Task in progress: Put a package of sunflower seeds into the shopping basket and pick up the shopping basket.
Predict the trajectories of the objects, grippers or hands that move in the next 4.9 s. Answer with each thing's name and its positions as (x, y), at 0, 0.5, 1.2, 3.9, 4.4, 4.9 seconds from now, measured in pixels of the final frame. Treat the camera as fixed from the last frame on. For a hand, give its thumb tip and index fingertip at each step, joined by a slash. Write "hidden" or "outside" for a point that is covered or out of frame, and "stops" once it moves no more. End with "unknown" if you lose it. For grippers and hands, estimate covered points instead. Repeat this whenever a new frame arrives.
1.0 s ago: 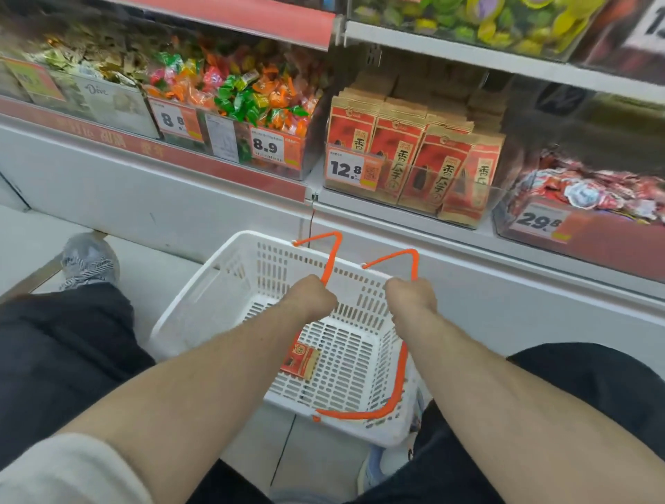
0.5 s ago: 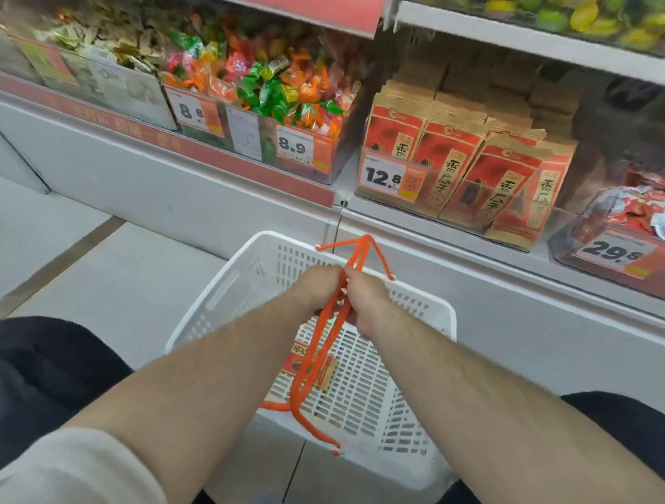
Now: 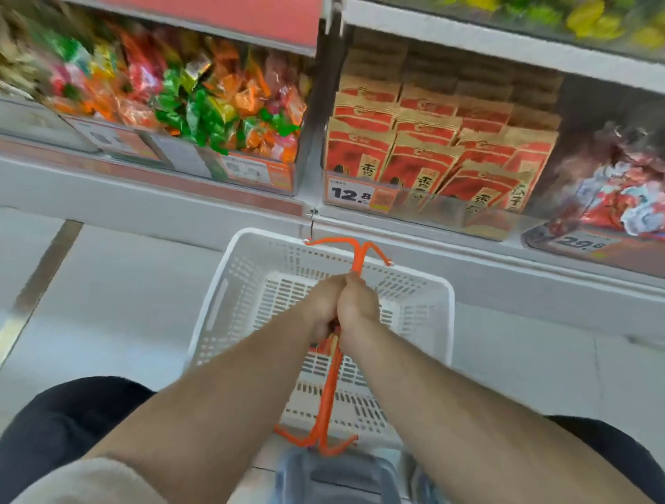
white shopping basket with orange handles: (324, 335) (484, 367) outside outside outside outside
left hand: (355, 282)/(364, 291) (541, 312)/(565, 338) outside outside outside outside
right hand: (352, 274)/(332, 286) (553, 302)/(516, 323) outside outside outside outside

